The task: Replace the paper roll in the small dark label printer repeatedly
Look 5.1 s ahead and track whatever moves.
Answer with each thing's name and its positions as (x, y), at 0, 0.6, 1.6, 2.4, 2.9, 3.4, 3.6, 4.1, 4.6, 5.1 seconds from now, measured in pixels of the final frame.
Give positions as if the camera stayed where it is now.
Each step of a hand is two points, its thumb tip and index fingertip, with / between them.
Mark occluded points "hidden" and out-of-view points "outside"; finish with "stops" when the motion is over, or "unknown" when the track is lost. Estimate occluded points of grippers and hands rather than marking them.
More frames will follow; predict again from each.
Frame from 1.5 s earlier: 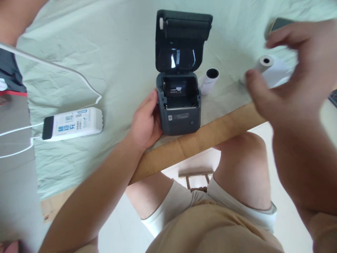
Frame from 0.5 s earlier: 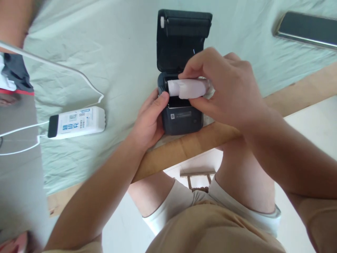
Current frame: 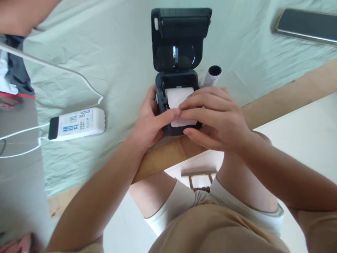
white paper roll with narrow core: (180, 98) hidden hidden (177, 89) (204, 73) (237, 54) stops
white paper roll with wide black core: (211, 77) (211, 77) (211, 77) (211, 77) (211, 77) (211, 77) (207, 76) (211, 80) (224, 65) (181, 91)
left hand: (182, 107)/(169, 87) (185, 106)/(171, 85) (153, 85)/(168, 90) (148, 83)/(168, 87) (142, 87)/(170, 86) (149, 78)/(173, 86) (150, 81)/(173, 85) (150, 85)/(171, 85) (166, 82)/(176, 89) (168, 84)/(171, 93)
right hand: (182, 126)/(179, 121) (202, 93)/(212, 90) (188, 109)/(208, 100) (188, 75)/(192, 74) unknown

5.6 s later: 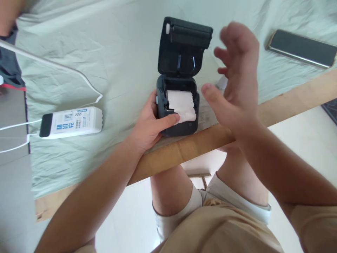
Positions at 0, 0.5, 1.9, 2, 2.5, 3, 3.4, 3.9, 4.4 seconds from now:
white paper roll with narrow core: (223, 83) (223, 83) (223, 83) (223, 83) (223, 83) (223, 83) (223, 83) (228, 74) (214, 94)
white paper roll with wide black core: (180, 99) hidden (183, 98) (183, 98) (185, 96) (280, 74) (255, 76) stops
left hand: (184, 117)/(172, 93) (173, 98)/(173, 91) (156, 92)/(171, 96) stops
right hand: (206, 90)/(211, 43) (187, 99)/(184, 74) (209, 68)/(218, 66) (215, 59)/(224, 66) (192, 101)/(175, 84) (252, 81)/(261, 70) (227, 85)/(234, 56) (217, 86)/(220, 64) (211, 103)/(209, 86)

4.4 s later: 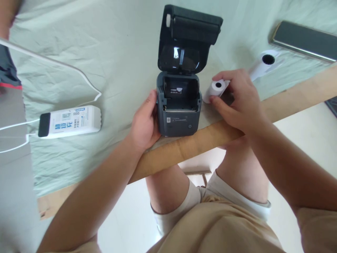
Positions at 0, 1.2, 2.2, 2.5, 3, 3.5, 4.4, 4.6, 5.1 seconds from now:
white paper roll with narrow core: (215, 91) (178, 101) hidden hidden hidden hidden hidden hidden hidden
left hand: (153, 89)/(173, 92) (181, 107)/(172, 93) (178, 101)/(173, 91) (177, 104)/(173, 90) (178, 104)/(175, 93) (182, 105)/(177, 95) (181, 104)/(177, 94) (181, 105)/(179, 92) (164, 94)/(179, 95)
right hand: (212, 100)/(209, 83) (182, 115)/(185, 120) (191, 105)/(189, 73) (190, 111)/(193, 69) (190, 108)/(189, 76) (190, 108)/(188, 77) (192, 110)/(188, 78) (192, 109)/(188, 78) (188, 105)/(186, 80)

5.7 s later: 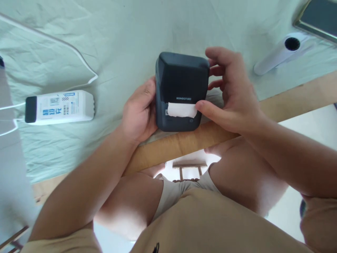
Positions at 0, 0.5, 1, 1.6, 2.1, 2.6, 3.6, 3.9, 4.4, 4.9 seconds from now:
white paper roll with narrow core: hidden (185, 93) (182, 87) (240, 56) (221, 70) stops
white paper roll with wide black core: (276, 56) (276, 56) (276, 56) (276, 56) (276, 56) (282, 51) (182, 86) (183, 88) (182, 90) hidden
left hand: (154, 77)/(165, 87) (156, 79)/(173, 82) (157, 74)/(172, 80) (162, 76)/(175, 79) (161, 78)/(173, 81) (160, 77)/(178, 81) (164, 76)/(175, 85) (165, 76)/(174, 86) (186, 107)/(172, 73) (183, 96)/(171, 72)
right hand: (193, 105)/(196, 58) (205, 75)/(218, 60) (185, 86)/(184, 80) (214, 68)/(225, 63) unknown

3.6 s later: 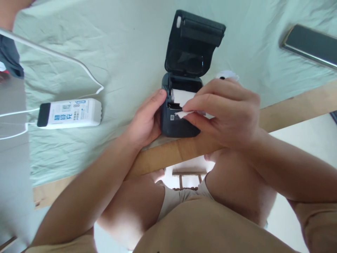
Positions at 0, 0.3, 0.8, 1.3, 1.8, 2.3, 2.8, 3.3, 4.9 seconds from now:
small dark label printer: (182, 105) (182, 105) (182, 107) (182, 104) (181, 104) (183, 106) (192, 131) (192, 130) (188, 130)
left hand: (167, 88)/(177, 96) (168, 88)/(176, 97) (186, 116)/(174, 85) (184, 107)/(173, 85) (180, 95)/(176, 93) (180, 96)/(176, 91) (186, 122)/(180, 115) (169, 120)/(178, 116) (177, 118)/(175, 110)
right hand: (181, 108)/(184, 111) (182, 115)/(183, 119) (200, 99)/(201, 82) (207, 97)/(228, 105) (186, 107)/(213, 119) (203, 96)/(212, 121) (206, 122)/(229, 139) (209, 124)/(229, 139) unknown

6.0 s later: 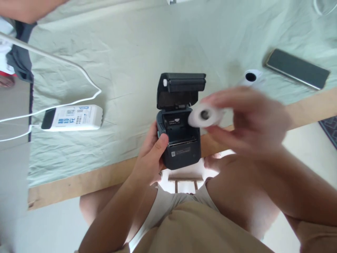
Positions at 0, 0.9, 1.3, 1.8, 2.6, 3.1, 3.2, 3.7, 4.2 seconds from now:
white paper roll with narrow core: hidden (178, 131) (178, 132) hidden hidden hidden hidden (179, 128) (216, 101)
left hand: (164, 129)/(168, 118) (182, 145)/(172, 123) (186, 149)/(172, 124) (188, 146)/(168, 120) (154, 122)/(168, 120) (150, 122)/(162, 129) (153, 121)/(164, 130) (154, 121)/(167, 123) (155, 121)/(165, 125)

